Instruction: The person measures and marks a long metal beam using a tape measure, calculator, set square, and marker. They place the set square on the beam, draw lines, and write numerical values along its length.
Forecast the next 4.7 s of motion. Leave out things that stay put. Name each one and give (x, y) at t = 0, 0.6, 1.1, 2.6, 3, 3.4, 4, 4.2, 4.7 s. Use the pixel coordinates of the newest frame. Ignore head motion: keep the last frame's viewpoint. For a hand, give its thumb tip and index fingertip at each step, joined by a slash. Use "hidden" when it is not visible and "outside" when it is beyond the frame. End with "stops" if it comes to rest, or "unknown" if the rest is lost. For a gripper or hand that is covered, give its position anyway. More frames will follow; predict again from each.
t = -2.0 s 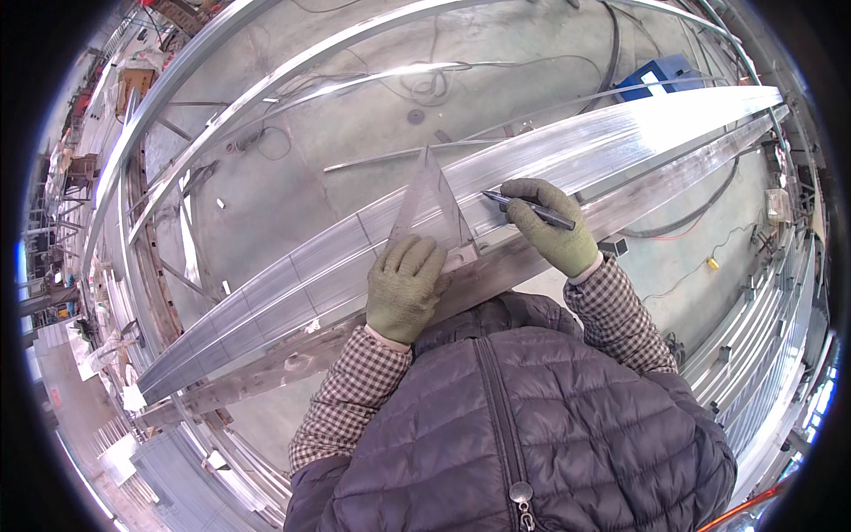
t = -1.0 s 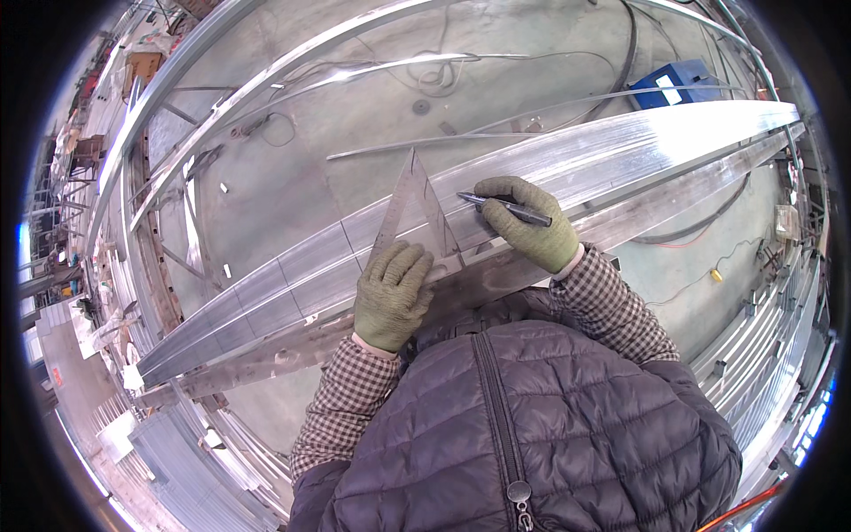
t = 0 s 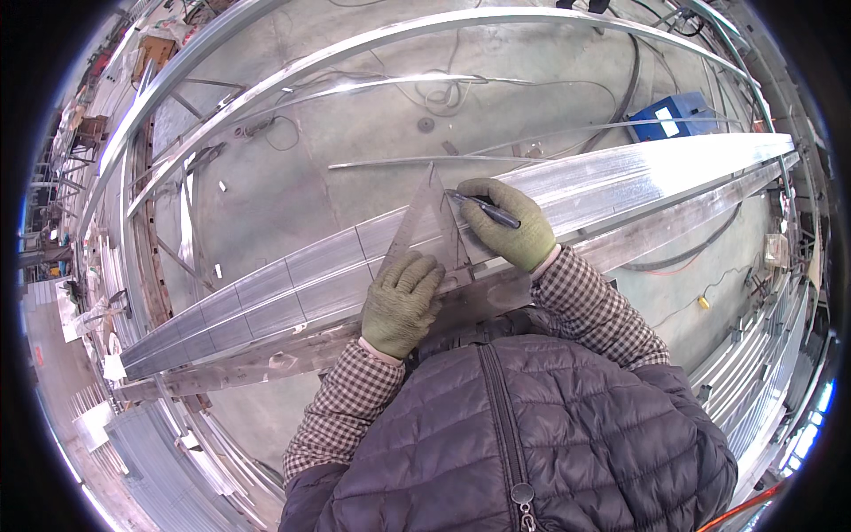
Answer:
metal triangular set square: hidden (431, 234) (352, 237) (494, 213) (493, 210) (498, 210) (498, 208) (498, 206) (556, 189)
black marker pen: (485, 209) (516, 277) (479, 233) (584, 214) (572, 210) (550, 187) (588, 263) (618, 239) (651, 213)
right hand: (463, 208)/(462, 192) (495, 278)/(490, 258) (460, 232)/(456, 214) (567, 209)/(562, 192) (555, 205)/(548, 189) (533, 184)/(529, 170) (571, 260)/(563, 242) (602, 237)/(596, 221) (639, 210)/(633, 194)

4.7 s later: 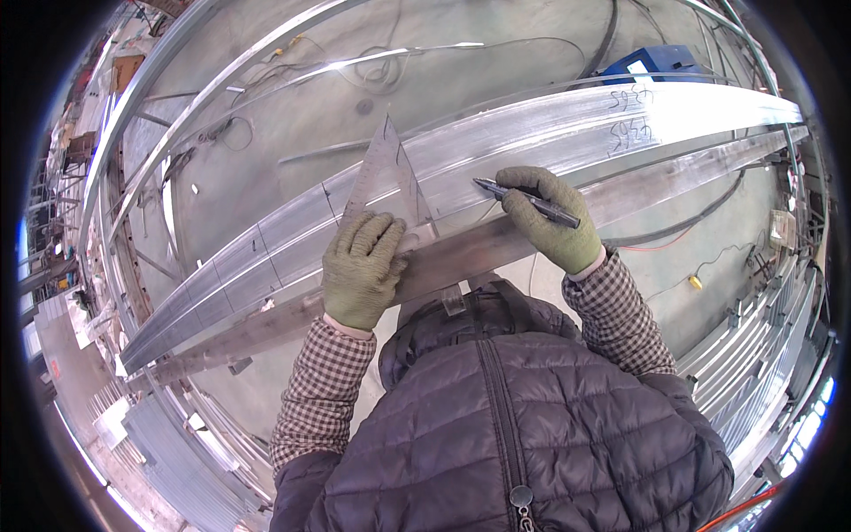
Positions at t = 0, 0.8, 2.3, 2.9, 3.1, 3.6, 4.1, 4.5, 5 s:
metal triangular set square: (390, 188) (398, 184) (402, 182) (463, 157) (467, 157) (471, 159) (476, 158) (476, 157) (495, 149)
black marker pen: (528, 202) (485, 173) (493, 237) (581, 157) (580, 157) (566, 144) (538, 130) (557, 156) (630, 172)
left hand: (408, 254)/(400, 227) (410, 258)/(404, 229) (413, 259)/(408, 226) (470, 239)/(476, 199) (480, 233)/(477, 199) (478, 237)/(479, 199) (483, 236)/(485, 198) (484, 235)/(485, 197) (516, 217)/(512, 189)
right hand: (503, 200)/(498, 178) (459, 173)/(454, 154) (466, 237)/(463, 218) (559, 156)/(550, 140) (561, 156)/(551, 138) (545, 142)/(536, 129) (518, 127)/(511, 111) (533, 158)/(524, 143) (610, 170)/(602, 152)

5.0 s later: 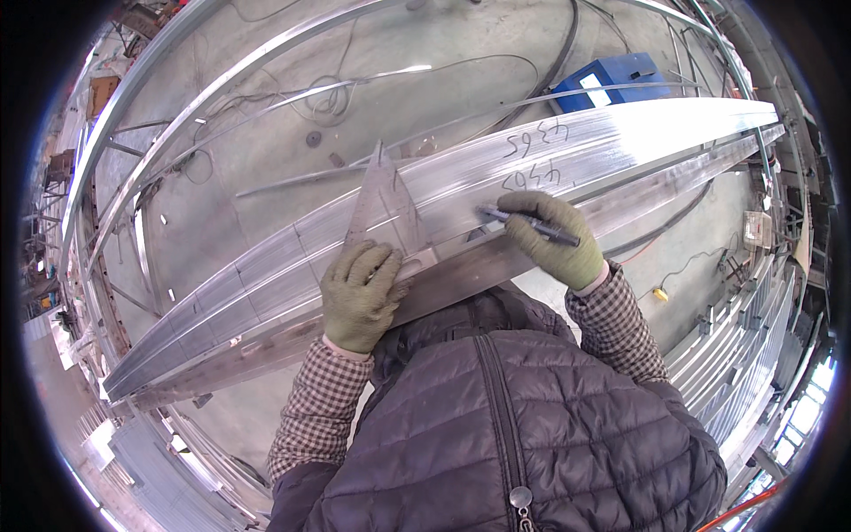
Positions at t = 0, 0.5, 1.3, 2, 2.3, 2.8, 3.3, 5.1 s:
metal triangular set square: (386, 214) (438, 188) (444, 187) (446, 186) (444, 189) (513, 161) (511, 161) (571, 140)
black marker pen: (531, 226) (548, 189) (506, 158) (511, 172) (540, 240) (618, 189) (593, 168) (645, 156)
left hand: (409, 279)/(401, 255) (451, 263)/(447, 231) (452, 265)/(454, 228) (466, 253)/(456, 228) (458, 255)/(449, 228) (516, 228)/(517, 198) (516, 228)/(522, 196) (582, 205)/(580, 176)
right hand: (506, 227)/(500, 206) (529, 189)/(519, 173) (482, 156)/(477, 140) (488, 175)/(483, 158) (523, 244)/(514, 224) (603, 186)/(595, 168) (578, 164)/(569, 149) (634, 153)/(625, 138)

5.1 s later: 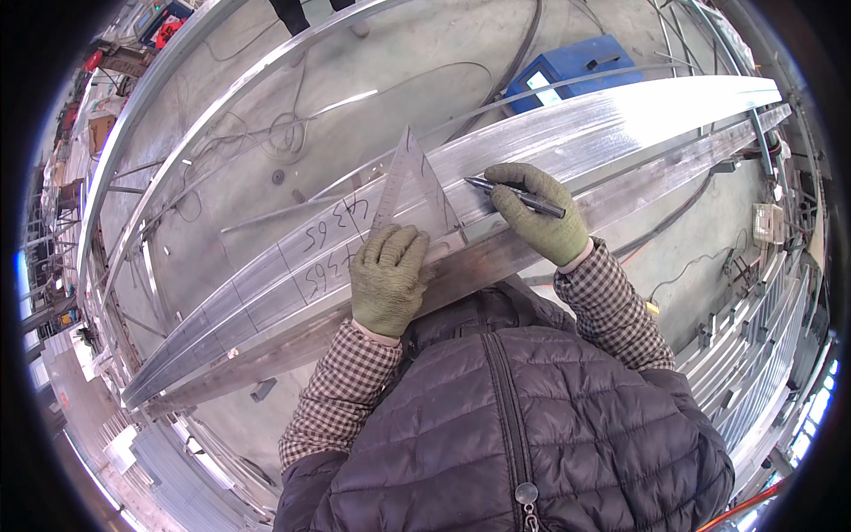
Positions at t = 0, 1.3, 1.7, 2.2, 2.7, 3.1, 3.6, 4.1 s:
metal triangular set square: (414, 196) (419, 196) (416, 197) (477, 166) (481, 166) (481, 167) (487, 167) (490, 166)
black marker pen: (516, 196) (481, 180) (535, 248) (596, 161) (577, 156) (561, 144) (552, 138) (552, 143)
left hand: (433, 267)/(423, 237) (435, 266)/(427, 236) (437, 264)/(425, 239) (493, 235)/(486, 207) (497, 235)/(485, 209) (497, 235)/(487, 209) (502, 237)/(493, 208) (500, 237)/(496, 205)
right hand: (493, 197)/(486, 176) (457, 183)/(452, 165) (514, 245)/(507, 227) (576, 158)/(568, 141) (560, 156)/(548, 139) (543, 142)/(533, 128) (531, 135)/(524, 125) (531, 144)/(523, 131)

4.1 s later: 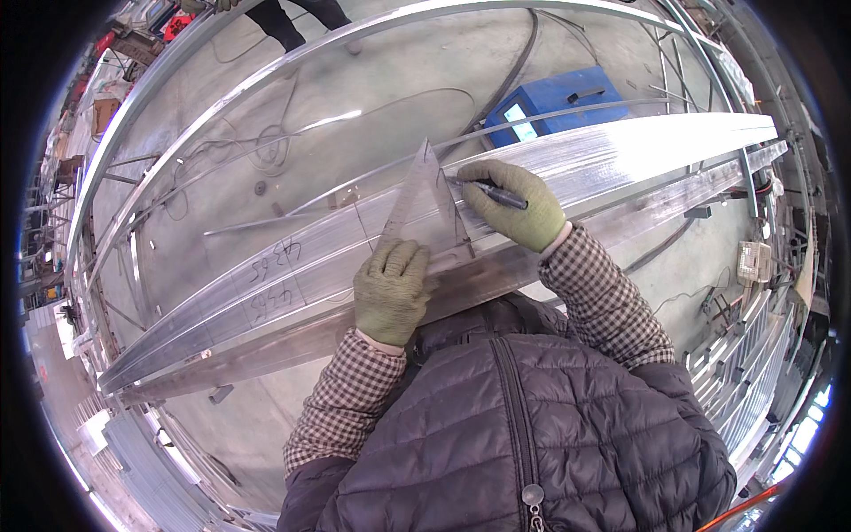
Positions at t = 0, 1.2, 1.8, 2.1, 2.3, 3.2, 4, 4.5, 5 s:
metal triangular set square: (427, 211) (491, 186) (494, 186) (495, 187) (495, 188) (510, 182) (553, 167) stops
black marker pen: (489, 192) (582, 189) (563, 172) (559, 169) (556, 166) (621, 192) (628, 173) (608, 150) (624, 174)
left hand: (432, 282)/(427, 251) (506, 252)/(494, 226) (500, 258)/(499, 225) (500, 259)/(500, 226) (497, 263)/(500, 227) (519, 249)/(520, 217) (566, 230)/(560, 203) stops
right hand: (465, 194)/(461, 178) (566, 189)/(557, 170) (544, 169)/(537, 157) (540, 164)/(534, 151) (537, 162)/(533, 147) (606, 191)/(597, 176) (616, 170)/(606, 158) (595, 142)/(584, 132) (609, 173)/(599, 161)

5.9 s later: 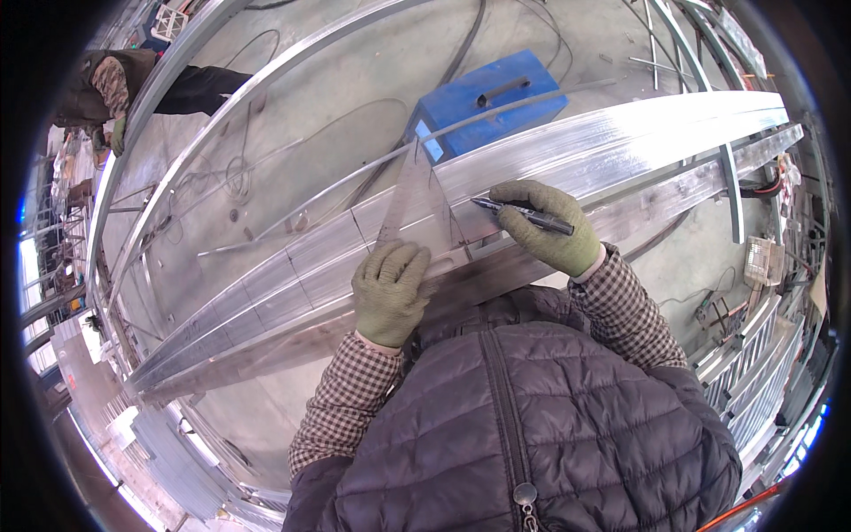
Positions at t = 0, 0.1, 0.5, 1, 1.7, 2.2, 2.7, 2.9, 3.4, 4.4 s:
metal triangular set square: (420, 210) (419, 210) (421, 211) (424, 211) (428, 207) (455, 192) (497, 177) (498, 176) (502, 176) (509, 171)
black marker pen: (524, 215) (523, 214) (509, 206) (492, 184) (504, 214) (587, 203) (595, 179) (592, 180) (579, 162) (603, 225)
left hand: (438, 277)/(426, 253) (438, 278)/(426, 253) (435, 282)/(425, 253) (438, 282)/(429, 253) (439, 278)/(433, 249) (473, 262)/(466, 234) (514, 246)/(501, 221) (514, 244)/(501, 221) (515, 247)/(502, 222) (523, 240)/(507, 216)
right hand: (501, 216)/(493, 197) (501, 216)/(493, 197) (485, 206)/(479, 190) (467, 183)/(464, 164) (478, 219)/(473, 201) (566, 202)/(558, 185) (578, 178)/(569, 158) (573, 178)/(563, 159) (559, 159)/(551, 142) (584, 229)/(576, 214)

